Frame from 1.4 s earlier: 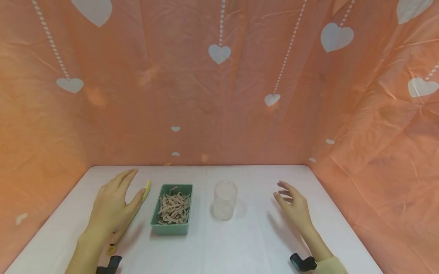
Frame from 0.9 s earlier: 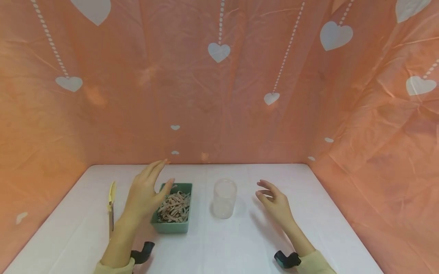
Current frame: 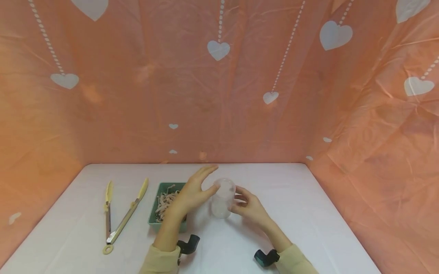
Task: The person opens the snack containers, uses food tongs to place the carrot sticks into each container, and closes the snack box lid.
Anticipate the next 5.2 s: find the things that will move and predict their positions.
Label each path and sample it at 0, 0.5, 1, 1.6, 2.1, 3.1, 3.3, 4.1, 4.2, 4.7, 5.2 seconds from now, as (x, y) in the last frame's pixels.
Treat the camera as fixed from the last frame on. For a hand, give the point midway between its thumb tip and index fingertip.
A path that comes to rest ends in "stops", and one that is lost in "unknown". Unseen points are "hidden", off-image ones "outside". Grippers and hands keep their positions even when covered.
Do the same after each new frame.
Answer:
left hand: (217, 176) (222, 189) (221, 187) (222, 188) (217, 185) (216, 185) (217, 187) stops

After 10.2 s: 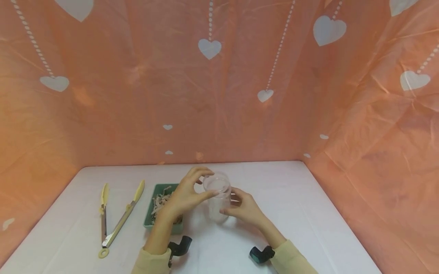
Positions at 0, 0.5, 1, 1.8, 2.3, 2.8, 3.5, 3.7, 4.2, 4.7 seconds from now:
clear round plastic lid: (216, 183) (208, 197) (206, 214) (208, 243) (208, 250) stops
left hand: (214, 184) (209, 196) (206, 214) (205, 244) (206, 254) (203, 240) (143, 199) (125, 198) (109, 214) (109, 226)

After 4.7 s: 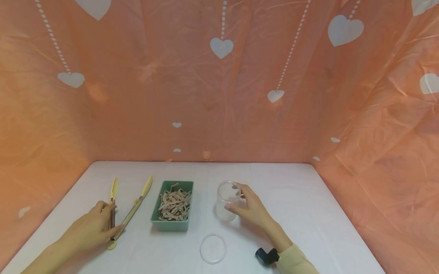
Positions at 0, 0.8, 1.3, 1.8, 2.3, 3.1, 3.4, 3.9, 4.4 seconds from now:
yellow-tipped metal tongs: (124, 209) (124, 210) (117, 206) (115, 202) (110, 190) (129, 198) (134, 205) (138, 203) (138, 201)
left hand: (118, 220) (117, 216) (107, 209) (105, 204) (103, 196) (122, 202) (129, 208) stops

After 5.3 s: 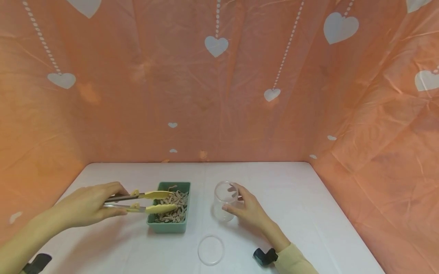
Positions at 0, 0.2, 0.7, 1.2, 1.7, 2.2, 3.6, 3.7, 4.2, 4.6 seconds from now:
yellow-tipped metal tongs: (132, 202) (132, 203) (130, 202) (127, 201) (126, 195) (126, 194) (159, 177) (163, 176) (184, 175) (193, 177)
bunch of brown snack strips: (169, 202) (169, 202) (168, 200) (168, 199) (169, 193) (170, 192) (197, 178) (201, 178) (222, 177) (229, 180)
left hand: (125, 207) (124, 208) (123, 207) (120, 205) (117, 200) (117, 199) (149, 181) (154, 180) (175, 179) (184, 182)

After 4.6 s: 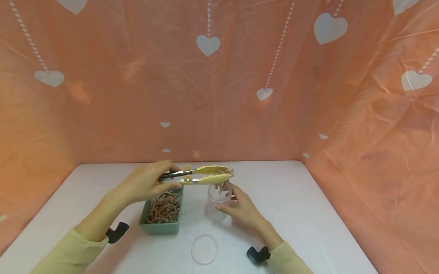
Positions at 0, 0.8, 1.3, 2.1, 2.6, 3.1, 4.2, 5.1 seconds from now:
yellow-tipped metal tongs: (186, 177) (184, 187) (183, 189) (165, 183) (142, 187) (132, 192) (133, 197) (139, 194)
bunch of brown snack strips: (222, 179) (219, 189) (217, 212) stops
left hand: (177, 181) (173, 193) (173, 195) (154, 189) (131, 192) (123, 197) (125, 199) (131, 198)

